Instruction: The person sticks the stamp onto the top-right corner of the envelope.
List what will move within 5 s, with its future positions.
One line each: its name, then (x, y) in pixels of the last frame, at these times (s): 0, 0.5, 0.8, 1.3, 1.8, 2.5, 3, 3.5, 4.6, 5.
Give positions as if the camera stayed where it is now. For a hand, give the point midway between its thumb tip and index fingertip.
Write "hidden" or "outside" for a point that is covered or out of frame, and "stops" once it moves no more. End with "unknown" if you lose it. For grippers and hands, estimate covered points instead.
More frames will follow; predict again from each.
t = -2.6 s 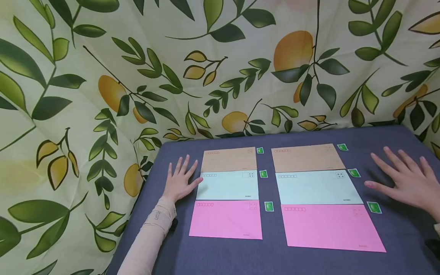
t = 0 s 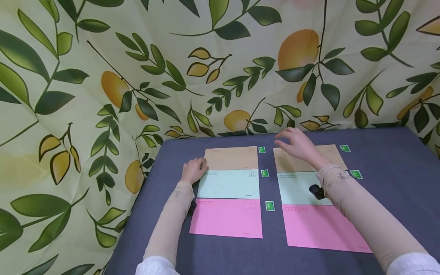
green postage stamp: (261, 150) (261, 150) (261, 150) (261, 150) (261, 150) (260, 150) (254, 146) (248, 151) stops
right hand: (280, 141) (273, 137) (269, 139) (266, 145) (268, 148) (268, 149) (261, 146) (254, 148) (252, 151) (252, 151)

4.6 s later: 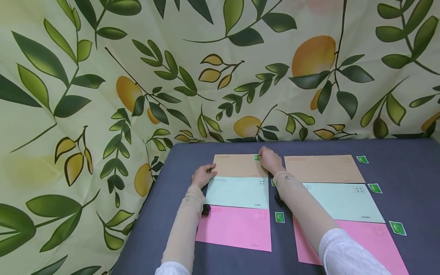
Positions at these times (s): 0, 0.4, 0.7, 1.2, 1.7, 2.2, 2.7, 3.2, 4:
left hand: (218, 169) (218, 169) (218, 168) (218, 168) (220, 162) (249, 160) (279, 164) (298, 171) (301, 171)
right hand: (263, 157) (262, 158) (262, 158) (261, 156) (264, 152) (277, 153) (310, 155) (343, 155) (375, 160)

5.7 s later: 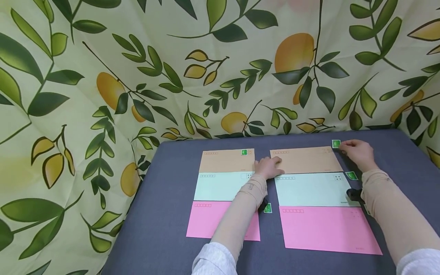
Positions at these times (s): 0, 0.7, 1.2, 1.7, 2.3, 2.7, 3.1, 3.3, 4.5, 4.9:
green postage stamp: (336, 144) (322, 150) (321, 150) (321, 150) (320, 151) (320, 150) (321, 151) (321, 151) hidden hidden
left hand: (286, 166) (287, 166) (286, 166) (287, 166) (287, 166) (287, 166) (286, 166) (287, 166) (288, 161) (270, 161)
right hand: (347, 146) (331, 151) (331, 152) (331, 153) (330, 153) (328, 152) (327, 152) (327, 152) (314, 143) (298, 147)

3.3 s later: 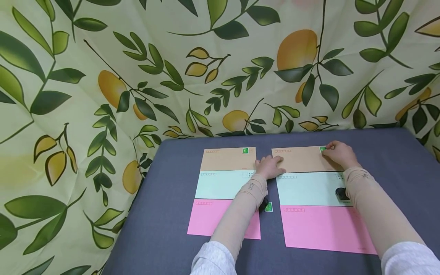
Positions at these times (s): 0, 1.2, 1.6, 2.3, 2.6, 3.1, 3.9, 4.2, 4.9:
left hand: (288, 165) (290, 160) (272, 160) (240, 177) (226, 178) (214, 184) stops
right hand: (330, 151) (317, 142) (300, 146) (274, 161) (269, 165) (267, 169) (268, 171) stops

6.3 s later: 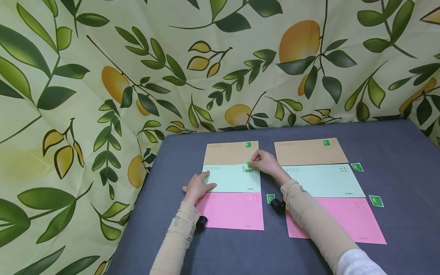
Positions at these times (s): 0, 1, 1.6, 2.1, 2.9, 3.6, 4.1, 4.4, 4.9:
left hand: (214, 180) (214, 179) (214, 180) (214, 179) (214, 179) (219, 176) (236, 172) (248, 171) (277, 174)
right hand: (254, 163) (252, 166) (252, 167) (251, 167) (251, 169) (246, 164) (262, 157) (278, 156) (304, 159)

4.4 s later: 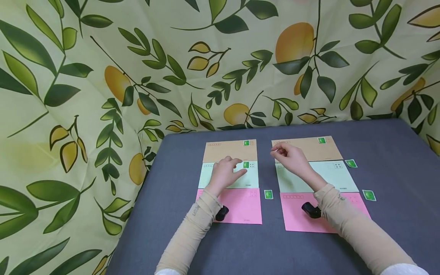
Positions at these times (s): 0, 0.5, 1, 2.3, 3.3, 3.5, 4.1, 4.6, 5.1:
green postage stamp: (351, 163) (351, 163) hidden (349, 163) (349, 163) (350, 164) (349, 158) (333, 164) (331, 165)
left hand: (246, 167) (274, 170) (285, 177) stops
right hand: (275, 153) (300, 155) (326, 158) (360, 161) (359, 161) (359, 161) (358, 156) (342, 159) (339, 162)

